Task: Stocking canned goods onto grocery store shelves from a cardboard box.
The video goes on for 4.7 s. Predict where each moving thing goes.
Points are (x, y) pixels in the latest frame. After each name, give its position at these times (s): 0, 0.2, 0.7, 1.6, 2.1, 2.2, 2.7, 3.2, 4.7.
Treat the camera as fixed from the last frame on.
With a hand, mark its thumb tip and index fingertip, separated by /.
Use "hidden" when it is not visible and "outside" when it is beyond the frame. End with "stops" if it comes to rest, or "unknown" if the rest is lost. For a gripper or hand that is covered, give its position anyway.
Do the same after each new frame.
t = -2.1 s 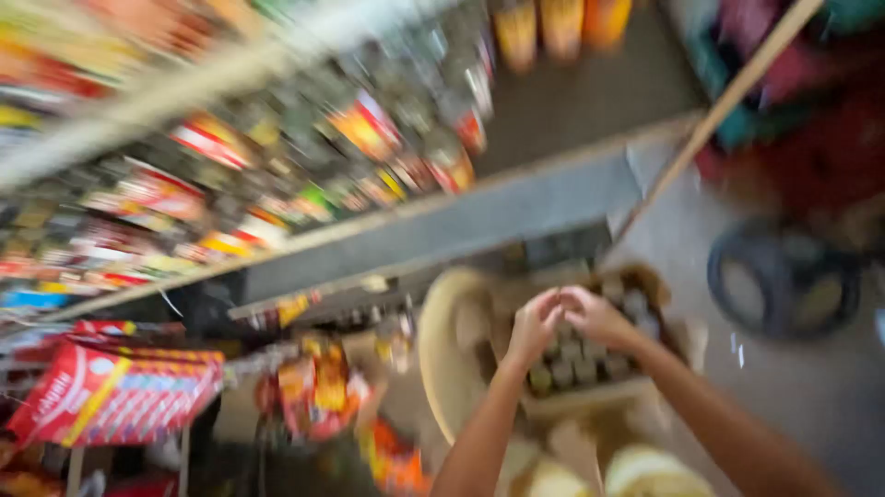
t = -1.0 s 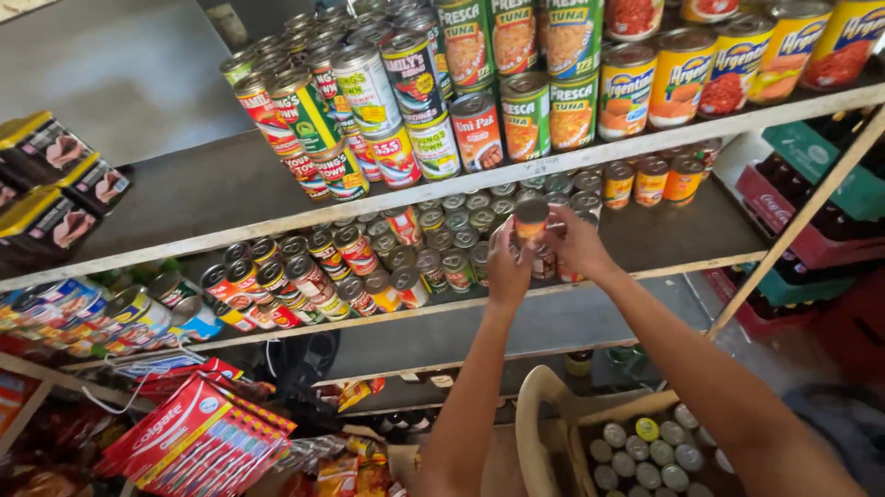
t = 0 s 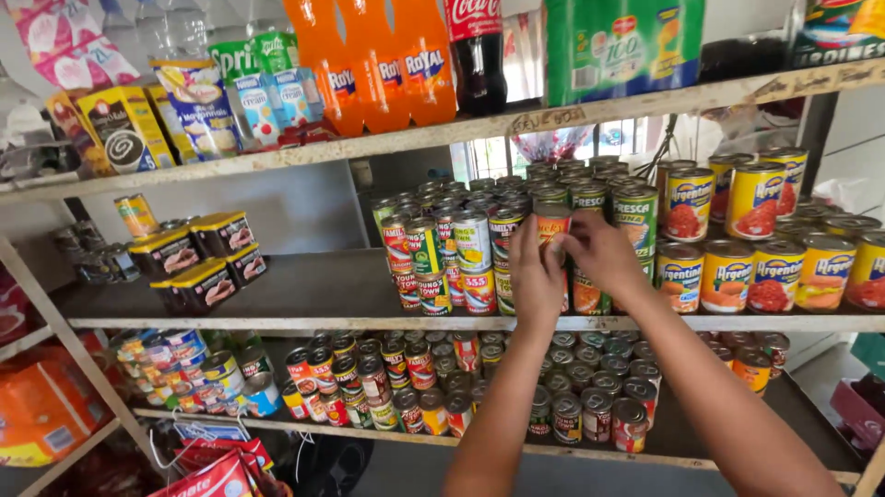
red and orange label can: (629, 425) (629, 425) (629, 425) (632, 403) outside outside outside outside hidden
left hand: (554, 240)/(531, 216) (555, 259)/(536, 226) (550, 267)/(538, 237) (636, 429)/(614, 402) outside/(715, 458) outside outside outside (602, 413)/(599, 388)
right hand: (560, 240)/(572, 219) (558, 241)/(567, 224) (558, 247)/(571, 235) (637, 425)/(644, 406) outside outside outside outside (617, 403)/(608, 382)

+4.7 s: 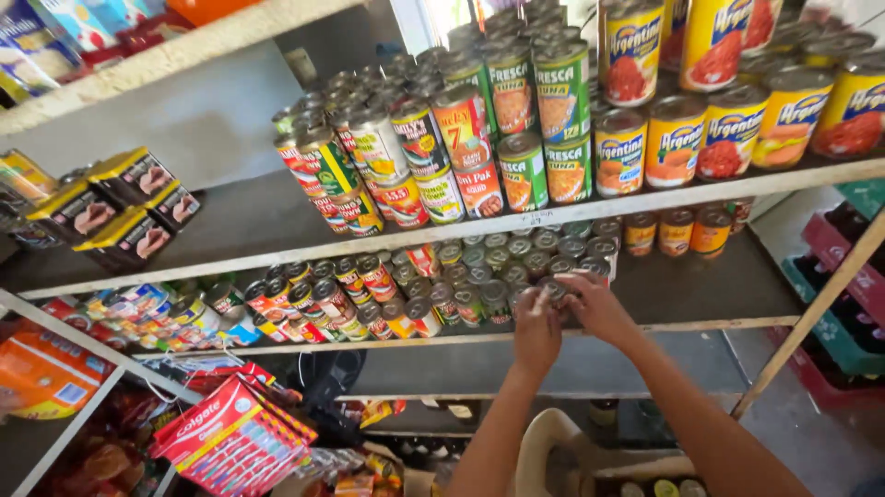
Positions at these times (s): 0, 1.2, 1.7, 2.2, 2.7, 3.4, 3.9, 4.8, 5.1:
maroon Young's Town can: (553, 297) (542, 160) (509, 96) (504, 112) stops
dark label can with yellow patch: (516, 294) (516, 294) (516, 294) (516, 294) (522, 294) (666, 404) outside hidden hidden
left hand: (551, 311)/(547, 287) (522, 175)/(509, 140) (504, 147)/(512, 98) (506, 187)/(504, 157) (514, 315)/(506, 297) (663, 424)/(655, 392) outside/(688, 477) (628, 399)/(621, 377) (567, 337)/(563, 314)
right hand: (568, 297)/(559, 277) (535, 182)/(577, 148) (519, 114)/(523, 78) (534, 176)/(532, 157) (524, 310)/(532, 278) (664, 419)/(667, 395) outside (631, 404)/(626, 387) (573, 337)/(571, 322)

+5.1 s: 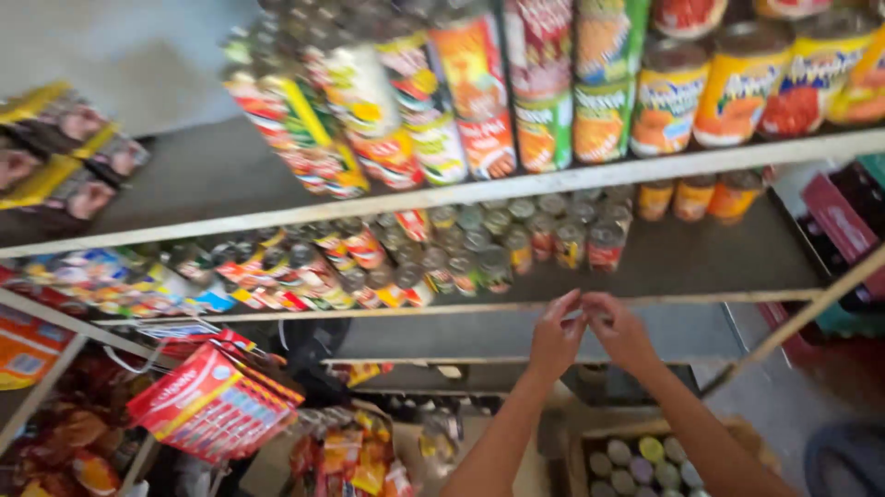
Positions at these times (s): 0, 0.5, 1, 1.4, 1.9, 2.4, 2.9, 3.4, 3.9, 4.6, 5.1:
red and white label can: (604, 246) (603, 259) (653, 281) (649, 280) (613, 394) (597, 412) hidden hidden hidden hidden hidden
green Young's Town sardine can: (570, 244) (570, 244) (570, 244) (570, 244) (570, 244) (570, 244) (570, 244) (566, 257) (583, 253) (582, 267) (404, 240)
left hand: (584, 317)/(580, 290) (587, 279)/(580, 248) (654, 317)/(655, 297) (647, 305)/(652, 293) (614, 393)/(617, 382) (594, 406)/(592, 391) (607, 391)/(605, 375) (571, 277)/(556, 252) (564, 275)/(565, 246) (564, 286)/(555, 255) (402, 275)/(394, 230)
right hand: (589, 315)/(586, 297) (614, 278)/(616, 257) (666, 319)/(668, 302) (677, 315)/(673, 302) (626, 406)/(621, 395) (601, 419)/(598, 401) (607, 390)/(603, 372) (578, 276)/(579, 247) (575, 273)/(598, 250) (580, 283)/(605, 273) (418, 253)/(425, 217)

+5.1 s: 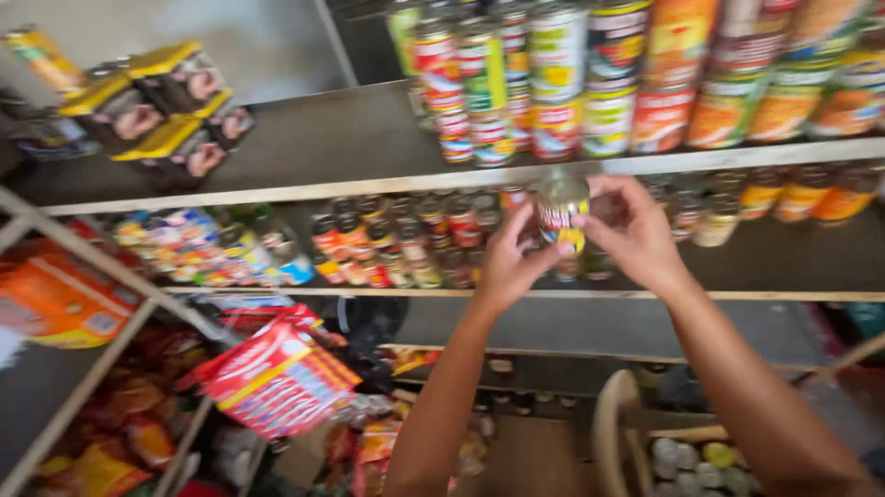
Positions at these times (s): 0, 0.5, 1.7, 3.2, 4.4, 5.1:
green Young's Town sardine can: (563, 211) (382, 133) (419, 163) (419, 163) (432, 127) (423, 134)
white and lime Young's Town can: (716, 221) (716, 221) (766, 227) (401, 120) (399, 73) (399, 73)
left hand: (565, 247)/(548, 201) (408, 159)/(391, 124) (740, 261)/(718, 217) (389, 126)/(367, 75) (443, 137)/(419, 117) (410, 128)/(382, 88)
right hand: (580, 225)/(589, 188) (402, 166)/(414, 119) (744, 240)/(770, 212) (415, 122)/(429, 95) (414, 166)/(413, 149) (435, 200)/(425, 184)

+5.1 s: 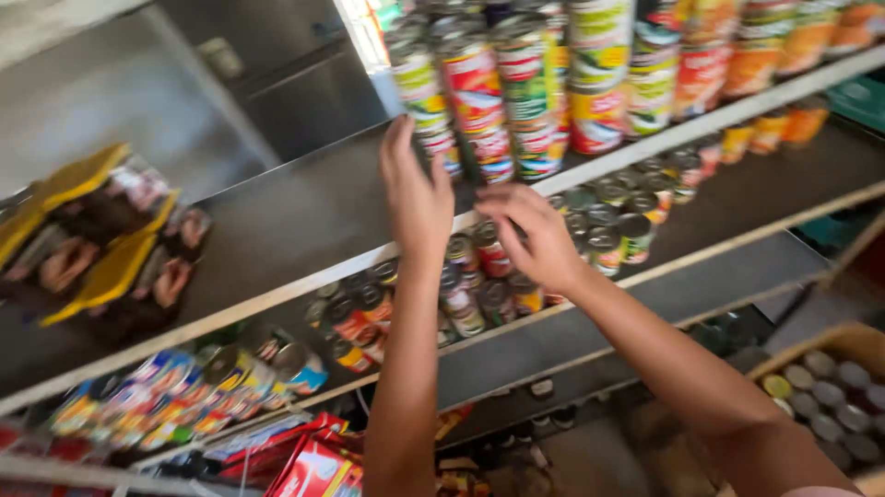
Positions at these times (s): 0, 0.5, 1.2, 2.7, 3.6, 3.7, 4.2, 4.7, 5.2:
green Young's Town sardine can: (633, 237) (633, 237) (671, 233) (450, 184) (443, 190) stops
green Young's Town sardine can: (684, 173) (684, 173) (684, 173) (684, 173) (684, 173) (681, 186) (722, 184) (674, 198) (407, 129)
left hand: (438, 155)/(406, 118) (662, 270)/(635, 245) (669, 239)/(659, 233) (457, 207)/(431, 171) (702, 230)/(688, 202) (693, 224)/(661, 197) (728, 199)/(698, 182) (671, 227)/(641, 187) (414, 160)/(381, 127)
right hand: (495, 220)/(481, 206) (662, 238)/(653, 226) (677, 208)/(661, 221) (487, 204)/(476, 185) (696, 215)/(692, 202) (692, 203)/(692, 179) (722, 207)/(726, 182) (686, 221)/(685, 189) (420, 156)/(440, 127)

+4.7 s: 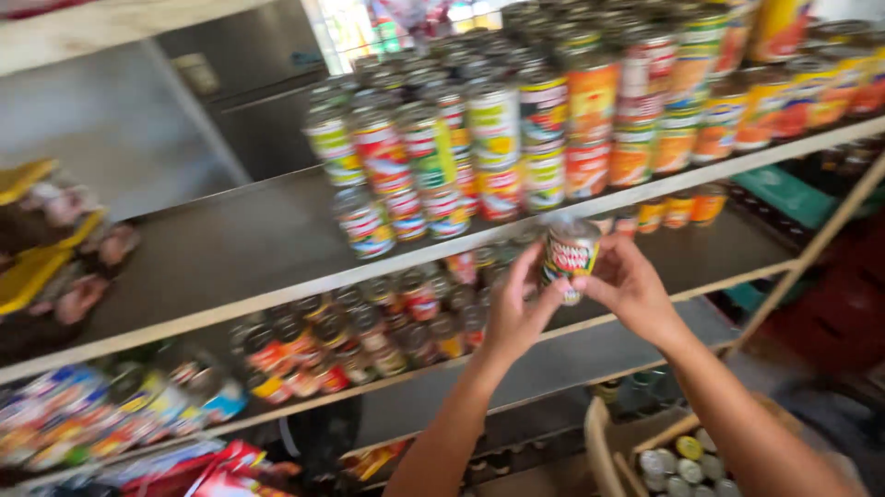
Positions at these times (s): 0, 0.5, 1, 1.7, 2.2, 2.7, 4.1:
green Young's Town sardine can: (568, 258) (319, 160) stops
yellow-orange label can: (555, 273) (555, 273) (555, 273) (555, 273) (555, 273) (560, 272) (662, 441)
left hand: (565, 284)/(546, 244) (321, 192)/(296, 156) (358, 206)/(324, 171) (362, 241)/(313, 201) (539, 320)/(534, 293) (581, 288)/(542, 265) (663, 433)/(669, 421)
right hand: (580, 281)/(583, 251) (323, 189)/(345, 164) (367, 236)/(380, 222) (380, 257)/(382, 249) (551, 299)/(556, 282) (571, 286)/(578, 255) (661, 441)/(661, 423)

